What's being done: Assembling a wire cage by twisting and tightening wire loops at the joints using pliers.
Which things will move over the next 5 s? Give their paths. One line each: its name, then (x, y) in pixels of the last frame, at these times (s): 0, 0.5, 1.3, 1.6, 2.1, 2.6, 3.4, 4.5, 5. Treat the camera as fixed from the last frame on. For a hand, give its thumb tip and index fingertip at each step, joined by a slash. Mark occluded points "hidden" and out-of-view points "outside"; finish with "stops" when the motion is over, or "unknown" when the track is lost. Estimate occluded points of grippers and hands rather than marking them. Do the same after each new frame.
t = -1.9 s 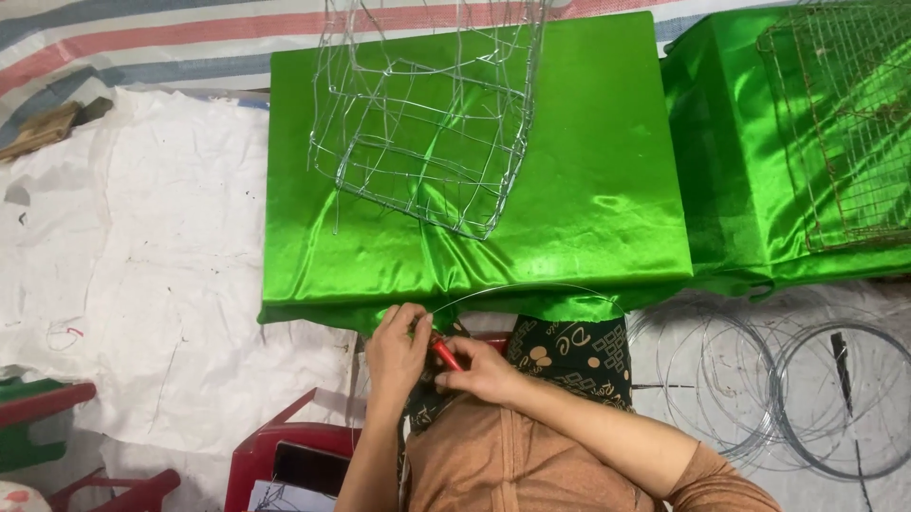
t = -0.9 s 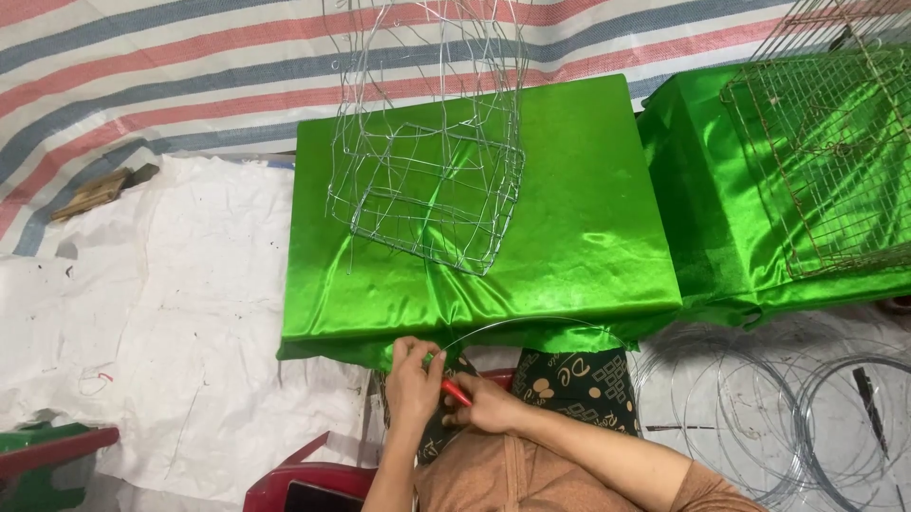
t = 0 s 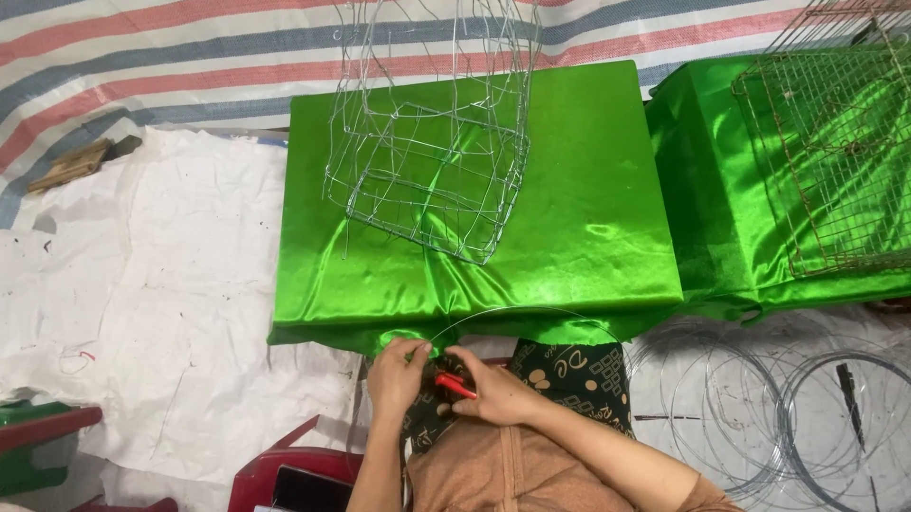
red-handled pliers: (451, 383) (475, 382) (571, 233) stops
unfinished silver wire cage: (431, 131) (431, 131) (431, 131) (431, 131) (431, 131) (431, 131) (431, 131) (437, 77) (451, 51)
long strand of silver wire: (512, 307) (496, 320) hidden hidden (265, 316) (241, 183) (435, 164) (461, 118) (354, 194)
left hand: (427, 343)/(429, 346) (409, 350)/(412, 349) (220, 344)/(212, 331) (312, 369)/(313, 347) outside outside (455, 260)/(468, 250) (479, 239)/(485, 237) (506, 208)/(508, 199)
right hand: (450, 412)/(445, 352) (493, 396)/(478, 377) (518, 331)/(520, 311) (469, 346)/(466, 327) (311, 369)/(307, 388) (503, 290)/(488, 284) (561, 272)/(546, 272) (607, 277)/(594, 276) (558, 235)/(547, 234)

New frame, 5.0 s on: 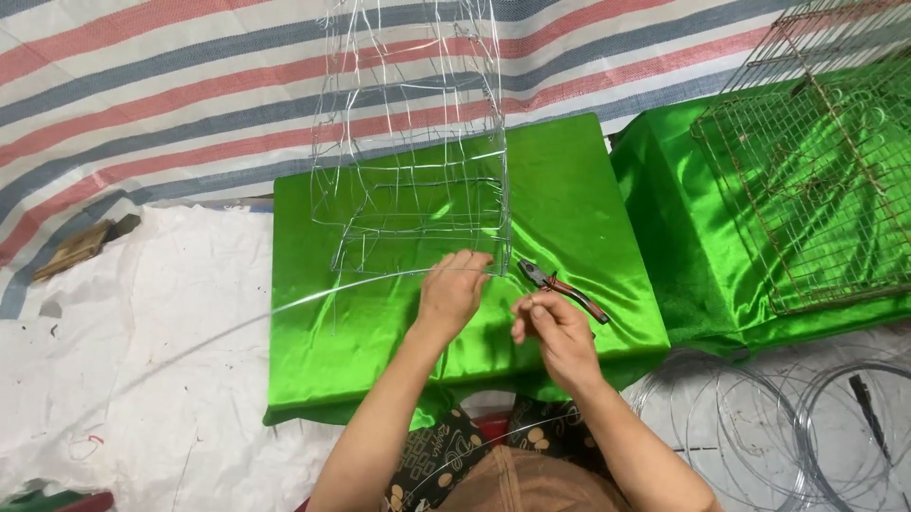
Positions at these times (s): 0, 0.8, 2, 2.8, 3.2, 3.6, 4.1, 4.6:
unfinished silver wire cage: (416, 142) (418, 141) (435, 161) (443, 149) (450, 146) (454, 140) (466, 134) (460, 146)
long strand of silver wire: (335, 290) (436, 135) (368, 154) (350, 172) (355, 170) (352, 177) (347, 185) (342, 193)
left hand: (487, 275)/(489, 266) (468, 275)/(495, 259) (482, 310)/(505, 301) (485, 281)/(496, 272) (487, 278)/(496, 276) (485, 265)/(493, 260) (484, 269)/(490, 257) (489, 281)/(494, 267)
right hand: (536, 307)/(525, 307) (523, 302)/(514, 302) (524, 311)/(526, 316) (582, 302)/(565, 300) (522, 338)/(511, 333) (573, 335)/(557, 330) (495, 315)/(490, 304) (494, 293)/(490, 281)

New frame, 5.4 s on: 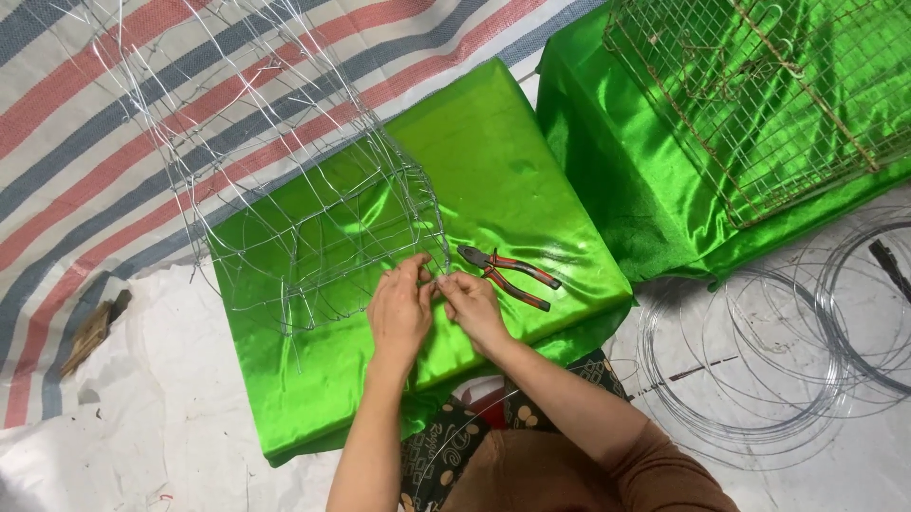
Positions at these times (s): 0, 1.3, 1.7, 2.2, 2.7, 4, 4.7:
unfinished silver wire cage: (296, 171) (303, 204) (315, 211) (321, 217) (331, 213) (354, 184) (323, 189)
long strand of silver wire: (228, 242) (250, 261) (263, 261) (295, 252) (304, 248) (496, 318) (460, 316)
left hand: (429, 285)/(425, 262) (446, 320)/(451, 306) (455, 308)/(465, 305) (488, 309)/(487, 288) (488, 312)/(487, 291) (485, 302)/(488, 289) (460, 322)/(440, 336)
right hand: (442, 279)/(434, 290) (455, 286)/(452, 307) (475, 300)/(477, 319) (475, 294)/(476, 317) (475, 292)/(476, 316) (493, 324)/(485, 339) (479, 322)/(460, 313)

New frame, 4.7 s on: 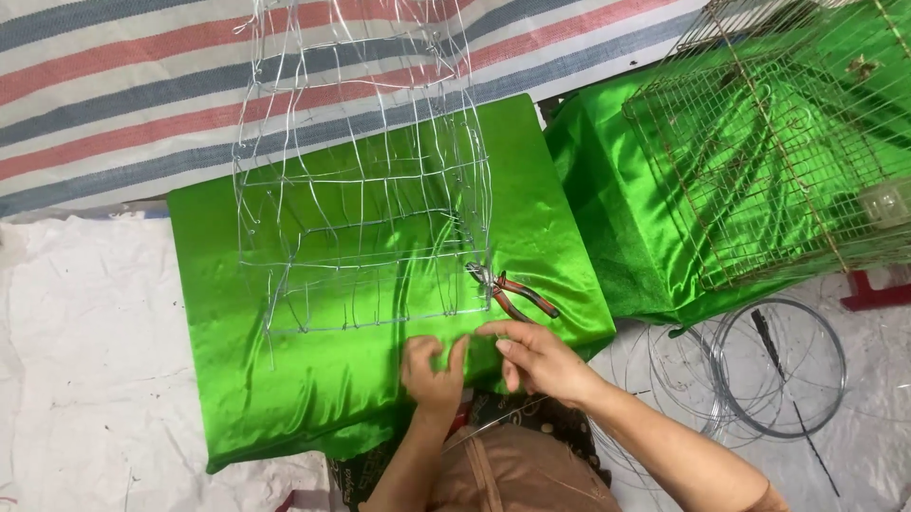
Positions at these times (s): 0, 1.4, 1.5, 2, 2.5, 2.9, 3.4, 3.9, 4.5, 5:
unfinished silver wire cage: (363, 182) (359, 183) (359, 183) (362, 188) (378, 194) (379, 183) (382, 179) (358, 193) (334, 197) (331, 205)
long strand of silver wire: (481, 334) (553, 420) (561, 426) (605, 455) (698, 408) (626, 371) (502, 248) (398, 115) (394, 159) (395, 163)
left hand: (464, 338)/(444, 349) (477, 317)/(460, 314) (478, 324)/(461, 315) (482, 317)/(466, 316) (496, 321)/(484, 318) (486, 326)/(480, 323) (479, 333)/(486, 318) (475, 323)/(473, 319) (469, 326)/(471, 319) (469, 361)/(470, 345)
right hand: (502, 343)/(479, 331) (475, 338)/(469, 357) (474, 330)/(471, 354) (510, 377)/(500, 323) (553, 349)/(552, 315) (510, 337)/(497, 331) (486, 324)/(489, 330) (474, 310)/(479, 307) (456, 281)/(469, 284) (455, 286)/(465, 288)

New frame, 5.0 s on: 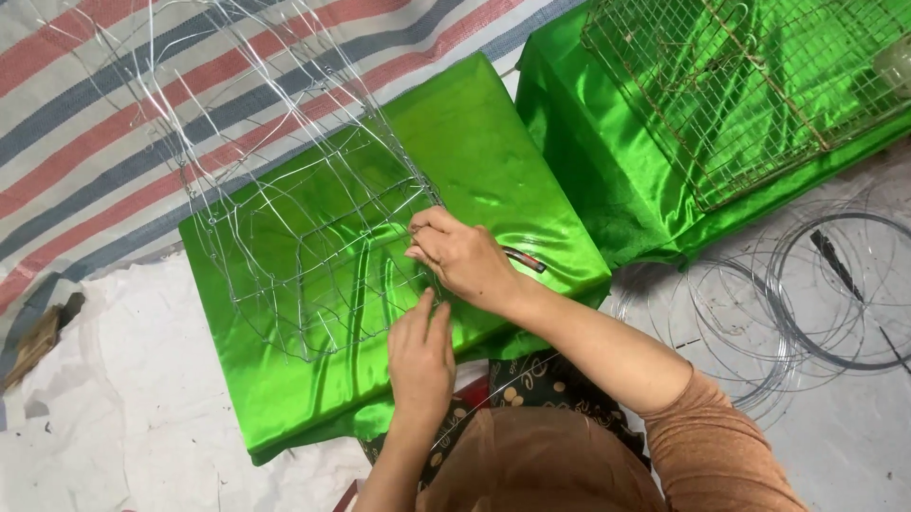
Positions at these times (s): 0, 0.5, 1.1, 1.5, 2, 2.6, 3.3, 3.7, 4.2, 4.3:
red-handled pliers: (512, 257) (512, 257) (512, 257) (512, 257) (512, 257) (512, 257) (493, 264) (481, 329) (494, 307) (496, 308)
unfinished silver wire cage: (292, 199) (293, 200) (292, 199) (296, 201) (294, 198) (291, 205) (293, 213) (305, 223) stops
long strand of silver wire: (320, 142) (322, 156) (315, 161) (318, 157) (326, 157) (314, 165) (316, 173) (317, 184) (301, 194) (297, 194)
left hand: (446, 324)/(445, 308) (450, 321)/(449, 312) (412, 285)/(405, 284) (413, 260)/(409, 274) (415, 242)/(407, 266) (408, 251)/(403, 264) (425, 261)/(418, 269) (437, 270)/(434, 278) (441, 278)/(433, 293) (444, 280)/(434, 295)
right hand: (408, 250)/(424, 252) (414, 273)/(428, 276) (392, 270)/(401, 266) (438, 321)/(448, 297) (426, 302)/(440, 295) (465, 280)/(468, 267) (515, 292)/(530, 299) (497, 410)/(457, 377) (490, 388)/(468, 361) (488, 384)/(471, 359)

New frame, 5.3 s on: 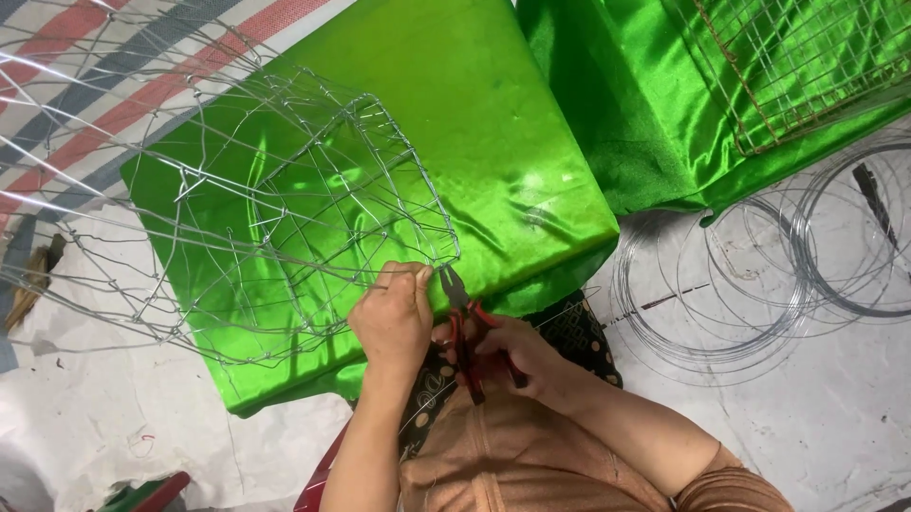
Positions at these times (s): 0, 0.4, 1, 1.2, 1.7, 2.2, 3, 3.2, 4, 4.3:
red-handled pliers: (468, 321) (477, 318) (476, 342) (477, 336) (496, 317) (498, 344) (495, 344) (501, 350) (485, 336) (486, 336)
unfinished silver wire cage: (228, 206) (223, 225) (235, 224) (236, 222) (247, 228) (265, 234) (257, 246) (243, 236) (251, 220) (285, 224)
long strand of silver wire: (199, 235) (202, 207) (207, 216) (213, 224) (226, 232) (227, 446) (549, 439) (493, 442) (449, 379) (464, 381)
left hand: (431, 266)/(420, 283) (425, 266)/(420, 283) (427, 269)/(424, 276) (426, 272)/(423, 279) (447, 286)/(442, 293) (449, 357)/(442, 331) (485, 327)/(484, 315) (478, 320)/(481, 310) (440, 284)/(443, 274) (455, 286)/(456, 283)
right hand: (466, 355)/(459, 342) (483, 358)/(461, 336) (498, 385)/(464, 361) (495, 371)/(468, 350) (509, 349)/(486, 326) (526, 386)/(483, 363) (503, 381)/(477, 362) (503, 382)/(477, 359) (499, 368)/(470, 348) (498, 364)/(471, 346)

